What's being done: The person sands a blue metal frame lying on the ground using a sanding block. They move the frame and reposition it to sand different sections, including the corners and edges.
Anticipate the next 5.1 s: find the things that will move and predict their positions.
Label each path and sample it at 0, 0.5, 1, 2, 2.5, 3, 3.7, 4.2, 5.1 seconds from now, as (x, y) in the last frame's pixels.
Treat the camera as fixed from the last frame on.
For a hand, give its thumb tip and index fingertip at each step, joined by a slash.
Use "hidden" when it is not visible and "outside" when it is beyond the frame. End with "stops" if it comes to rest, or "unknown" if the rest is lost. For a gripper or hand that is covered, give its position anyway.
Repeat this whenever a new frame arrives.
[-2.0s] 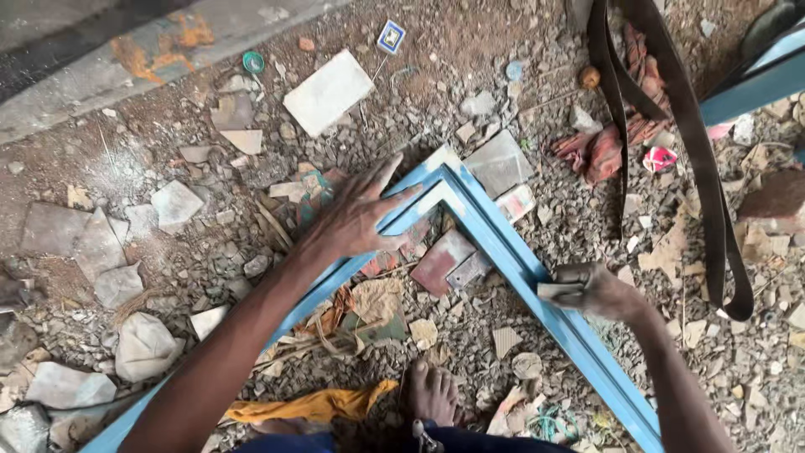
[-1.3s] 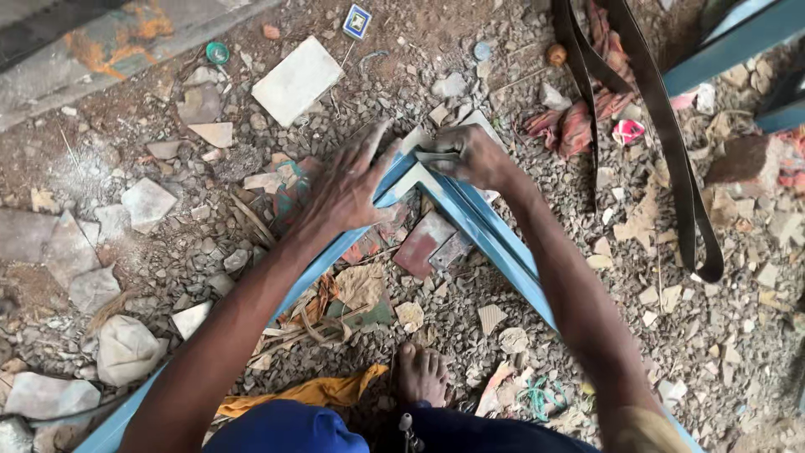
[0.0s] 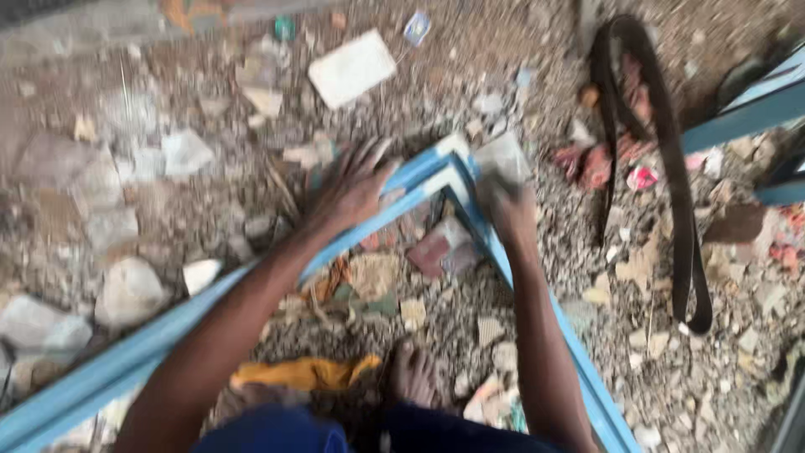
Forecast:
small grey-white sandpaper piece: (493, 186) (486, 155) (540, 260) (429, 156) (434, 164) (432, 170) (531, 237) (478, 163) (506, 185)
left hand: (402, 198)/(396, 155) (415, 193)/(403, 161) (413, 187)/(399, 167) (394, 181)/(400, 158) (384, 184)/(395, 160) (385, 191)/(399, 167) (410, 204)/(414, 173) (408, 205)/(413, 175) (424, 202)/(430, 169)
right hand: (485, 171)/(478, 172) (467, 153)/(476, 153) (534, 256)/(531, 251) (423, 177)/(430, 156) (427, 189)/(440, 165) (440, 178)/(444, 163) (524, 240)/(513, 227) (498, 186)/(490, 171) (501, 184)/(484, 184)

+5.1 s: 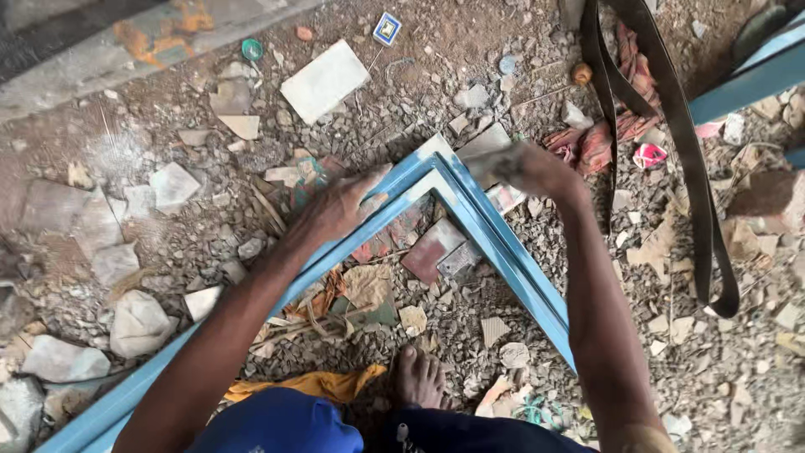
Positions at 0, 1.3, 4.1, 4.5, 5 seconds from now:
small grey-white sandpaper piece: (488, 166) (460, 138) hidden (420, 162) (453, 143)
right hand: (482, 166)/(464, 167) (462, 145)/(455, 145) unknown

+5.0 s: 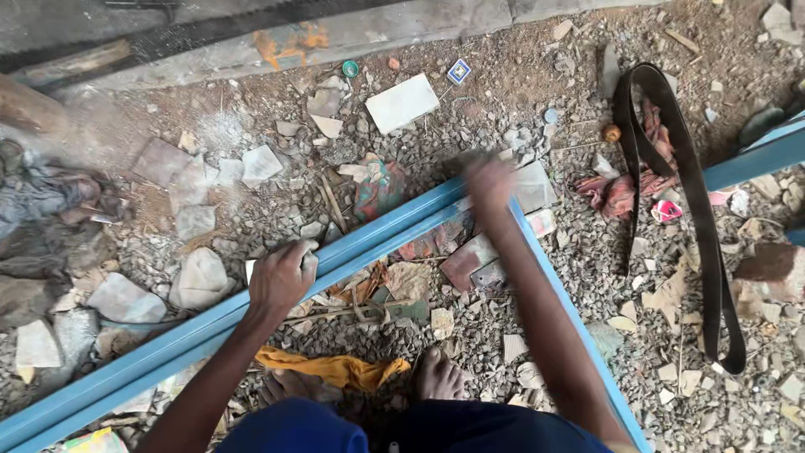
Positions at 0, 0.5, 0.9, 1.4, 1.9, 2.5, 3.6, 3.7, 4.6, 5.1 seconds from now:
small grey-white sandpaper piece: (479, 164) (514, 144) (480, 382) stops
reddish sandpaper sheet with tan backing: hidden hidden hidden hidden (319, 400) hidden (420, 317) (423, 307) (456, 176) (475, 175)
left hand: (315, 255)/(313, 242) (310, 257)/(312, 239) (409, 215)/(425, 182) (367, 253)/(358, 216) (197, 350)/(153, 318) (257, 317)/(244, 282) (414, 331)/(414, 321) (418, 322)/(416, 317) (404, 227)/(404, 191) (402, 213)/(402, 175)
right hand: (461, 179)/(462, 176) (494, 153)/(515, 161) (489, 350)/(486, 335) (404, 315)/(406, 292) (309, 395)/(293, 372) (291, 410)/(273, 393) (416, 336)/(416, 299) (437, 313)/(426, 289) (450, 211)/(464, 185) (450, 211)/(462, 169)

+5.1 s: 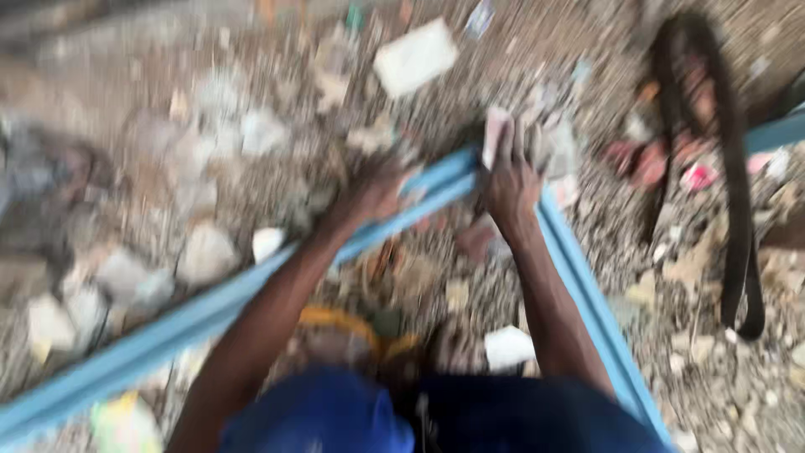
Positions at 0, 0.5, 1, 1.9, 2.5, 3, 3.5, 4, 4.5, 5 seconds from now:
reddish sandpaper sheet with tan backing: (506, 138) (492, 102) (477, 148) (479, 154) (466, 169) (462, 165) (464, 165) (493, 142) (511, 154) (524, 200)
left hand: (431, 179)/(429, 140) (436, 179)/(433, 143) (428, 200)/(426, 162) (421, 201)/(414, 169) (427, 205)/(421, 171) (422, 218)/(417, 184) (418, 208)/(412, 177) (409, 206)/(403, 171) (433, 193)/(426, 160) (429, 190)/(435, 160)
right hand: (478, 176)/(492, 132) (460, 136)/(488, 105) (450, 174)/(469, 150) (465, 173)/(494, 133) (467, 182)/(489, 136) (464, 168)/(494, 137) (440, 184)/(471, 141) (458, 177)/(485, 138) (476, 189)/(501, 145) (479, 199)/(507, 157)

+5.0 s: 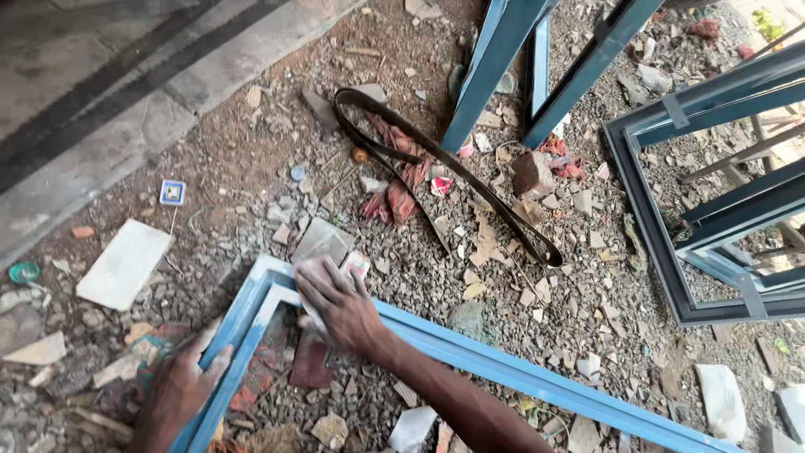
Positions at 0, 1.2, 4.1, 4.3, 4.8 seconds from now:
reddish sandpaper sheet with tan backing: (318, 289) (294, 281) (355, 307) (315, 313) (280, 306)
left hand: (230, 344)/(222, 313) (235, 347)/(229, 309) (225, 357)/(215, 330) (234, 354)/(222, 314) (234, 359)/(222, 318)
right hand: (279, 318)/(278, 269) (273, 315)/(277, 267) (328, 294)/(331, 290) (291, 328)/(304, 270) (264, 342)/(270, 263)

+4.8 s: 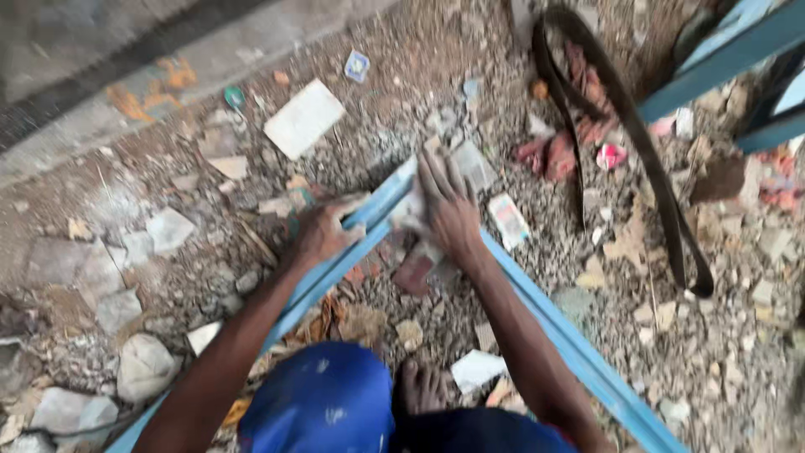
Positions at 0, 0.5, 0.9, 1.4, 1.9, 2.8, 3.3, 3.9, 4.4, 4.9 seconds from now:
reddish sandpaper sheet with tan backing: (419, 201) (435, 195) (441, 202) (436, 201) (431, 194) (453, 222) (485, 283) (355, 258) (363, 287) (347, 328)
left hand: (365, 228)/(367, 191) (364, 230)/(366, 193) (365, 227)/(366, 192) (369, 226)/(370, 190) (368, 226)/(370, 189) (425, 218)/(421, 162) (442, 271)/(446, 217) (321, 291)/(295, 249) (333, 310)/(309, 266) (329, 313)/(322, 294)
right hand: (395, 225)/(425, 159) (422, 229)/(429, 171) (420, 236)/(426, 187) (419, 224)/(425, 185) (421, 211)/(418, 177) (443, 248)/(443, 215) (494, 289)/(482, 281) (365, 289)/(345, 248) (402, 277)/(391, 264) (390, 320)/(333, 332)

